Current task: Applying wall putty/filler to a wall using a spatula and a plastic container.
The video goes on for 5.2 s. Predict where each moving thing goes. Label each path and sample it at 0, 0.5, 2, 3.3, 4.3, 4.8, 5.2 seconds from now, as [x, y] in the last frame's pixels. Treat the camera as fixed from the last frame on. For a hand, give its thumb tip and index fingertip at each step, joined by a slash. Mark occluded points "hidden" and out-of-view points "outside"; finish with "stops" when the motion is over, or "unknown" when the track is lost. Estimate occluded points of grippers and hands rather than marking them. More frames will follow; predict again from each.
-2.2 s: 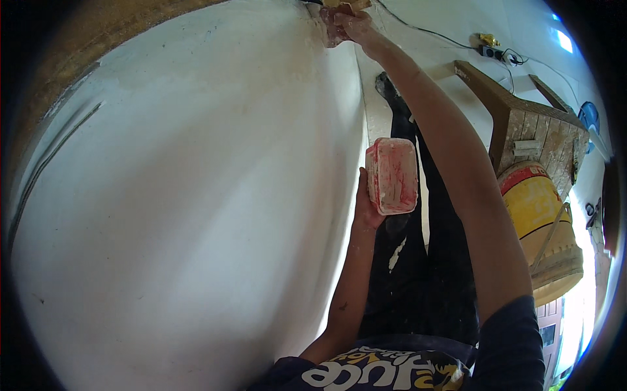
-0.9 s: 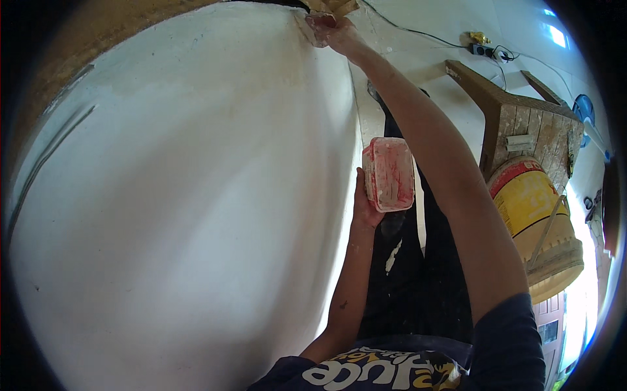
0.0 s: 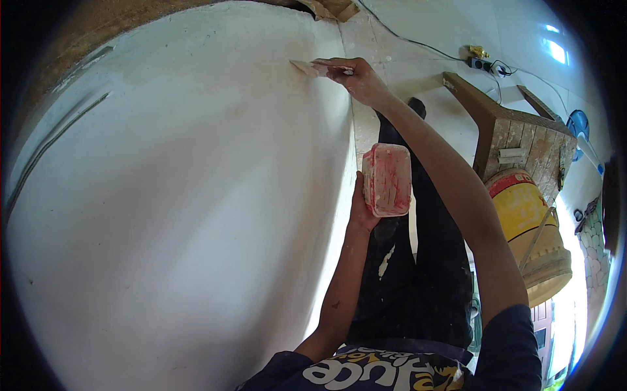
red plastic putty container: [388, 180] [381, 190] [384, 181] [375, 179] [386, 181] [383, 175] [386, 172]
red putty spatula: [315, 68] [305, 56] [307, 52] [319, 27] [318, 115] [326, 73] [325, 80]
right hand: [326, 68]/[313, 58] [314, 69]/[304, 45] [327, 66]/[313, 49] [332, 14]/[310, 4] [337, 122]/[316, 105] [329, 66]/[328, 67] [327, 67]/[329, 72]

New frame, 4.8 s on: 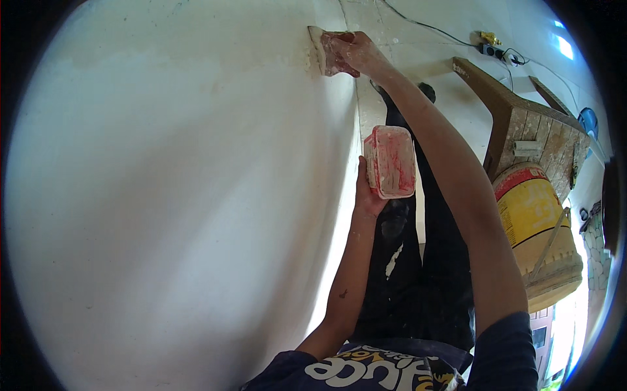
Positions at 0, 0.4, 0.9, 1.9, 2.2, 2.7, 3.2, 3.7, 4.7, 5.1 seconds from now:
red plastic putty container: [390, 162] [394, 159] [395, 159] [392, 160] [392, 160] [381, 182] [353, 208] [363, 201] [361, 198] [356, 202]
red putty spatula: [328, 52] [327, 58] [309, 49] [156, 113] [99, 165] [449, 110] [322, 50] [305, 44] [268, 26] [369, 74]
left hand: [360, 157]/[384, 149] [362, 154]/[388, 146] [363, 156]/[388, 146] [352, 159]/[387, 143] [350, 159]/[389, 141] [333, 177]/[374, 160] [307, 206]/[341, 183] [320, 211]/[351, 181] [322, 215]/[350, 177] [316, 215]/[344, 183]
right hand: [332, 45]/[331, 46] [329, 44]/[331, 50] [311, 32]/[313, 36] [124, 82]/[179, 104] [56, 133]/[97, 140] [439, 79]/[414, 72] [326, 37]/[312, 31] [295, 28]/[282, 26] outside [356, 57]/[346, 54]

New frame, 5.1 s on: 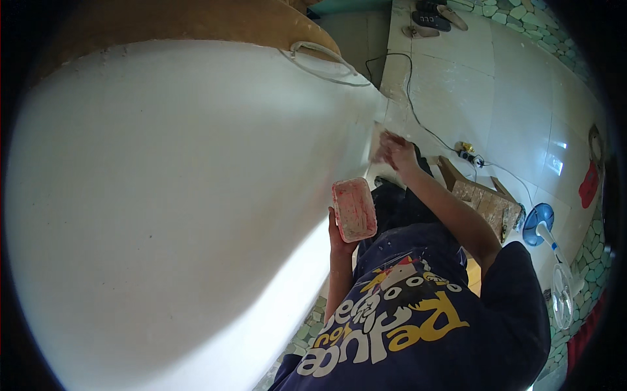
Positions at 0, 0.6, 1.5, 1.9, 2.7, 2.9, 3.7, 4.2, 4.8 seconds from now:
red putty spatula: [385, 147] [382, 72] [385, 20] [376, 31] [377, 33] [371, 50] [383, 41] [389, 40] [378, 42]
looped white cable: [325, 65] [325, 65] [325, 65] [325, 65] [325, 65] [325, 65] outside outside outside
left hand: [329, 209]/[351, 197] [325, 206]/[349, 201] [324, 200]/[346, 197] [325, 198]/[349, 196] [323, 194]/[347, 192] [323, 194]/[345, 192] [324, 191]/[345, 188] stops
right hand: [383, 137]/[379, 134] [380, 82]/[382, 68] [385, 41]/[386, 23] [378, 44]/[379, 22] [383, 52]/[378, 35] [377, 63]/[376, 41] [387, 46]/[382, 38] [391, 48]/[386, 35] [379, 50]/[375, 37]

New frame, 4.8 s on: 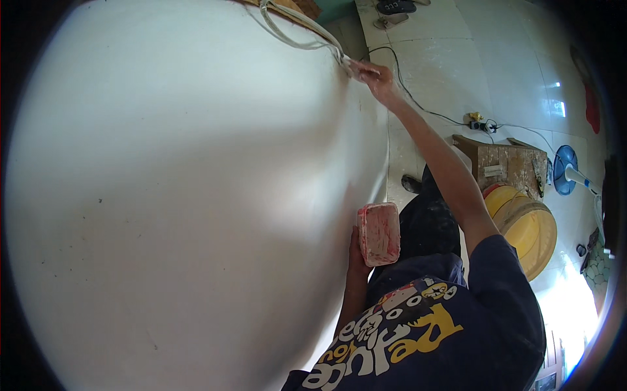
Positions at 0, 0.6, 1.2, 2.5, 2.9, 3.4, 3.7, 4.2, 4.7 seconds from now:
red plastic putty container: [379, 234] [378, 233] [377, 232] [373, 239] [372, 233] [365, 244] [364, 293] [383, 310] [385, 319]
red putty spatula: [356, 69] [360, 107] [354, 62] [364, 91] [372, 163] [351, 247] [346, 307] [346, 323] [355, 331]
looped white cable: [305, 31] [311, 44] [311, 29] [310, 23] [310, 23] hidden hidden hidden hidden
right hand: [360, 77]/[351, 66] [366, 111]/[355, 104] [357, 68]/[347, 58] [368, 97]/[362, 89] [377, 158]/[366, 156] [358, 238]/[346, 245] [353, 287]/[344, 307] [344, 305]/[343, 322] [346, 316]/[352, 327]

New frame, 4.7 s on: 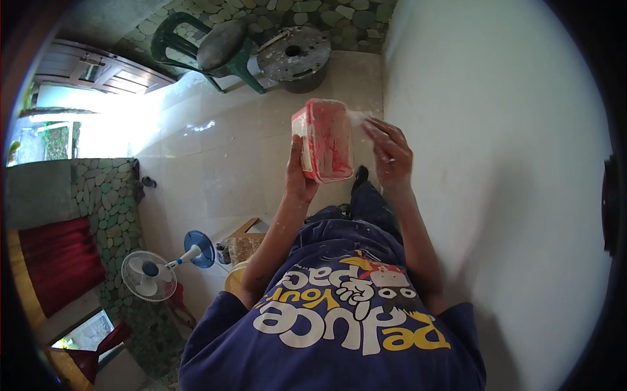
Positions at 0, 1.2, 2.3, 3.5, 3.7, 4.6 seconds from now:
red plastic putty container: [324, 141] [269, 48] [227, 36] [197, 55] [172, 69] [135, 85]
red putty spatula: [363, 122] [267, 44] [247, 9] [218, 35] [196, 44] [159, 43]
left hand: [291, 139]/[314, 132] [232, 60]/[260, 46] [207, 35]/[222, 34] [180, 63]/[196, 54] [159, 77]/[171, 66] [127, 89]/[140, 80]
right hand: [379, 148]/[368, 134] [268, 44]/[261, 34] [252, 7]/[253, 1] [221, 31]/[220, 30] [197, 42]/[198, 39] [162, 41]/[164, 39]

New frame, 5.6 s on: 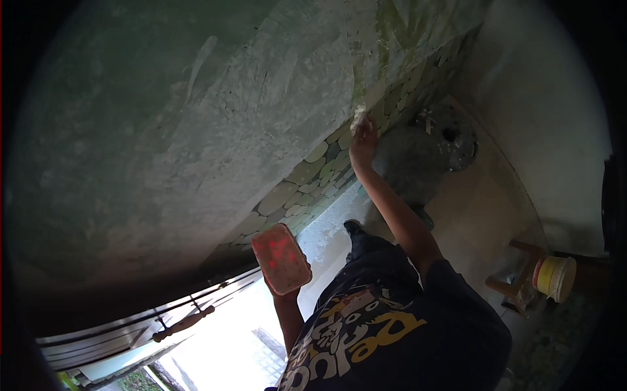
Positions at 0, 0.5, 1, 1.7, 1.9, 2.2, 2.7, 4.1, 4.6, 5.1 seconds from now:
red plastic putty container: [281, 258] [279, 233] [289, 218] [288, 217] [288, 217] [290, 216] [290, 215] [289, 214] [290, 215] [293, 219]
red putty spatula: [360, 121] [345, 120] [340, 126] [331, 136] [331, 144] [330, 152] [357, 120] [361, 123] [343, 143] [320, 155]
left hand: [281, 262]/[284, 245] [255, 230]/[277, 217] [266, 211]/[286, 201] [268, 209]/[291, 202] [266, 210]/[291, 202] [268, 209]/[293, 203] [268, 210]/[292, 201] [267, 212]/[290, 202] [267, 212]/[290, 202] [271, 215]/[291, 206]
right hand: [358, 126]/[362, 116] [343, 129]/[352, 113] [336, 135]/[346, 118] [325, 148]/[336, 128] [324, 155]/[335, 133] [327, 161]/[332, 145] [359, 130]/[360, 117] [356, 135]/[360, 123] [344, 152]/[344, 138] [322, 172]/[324, 155]

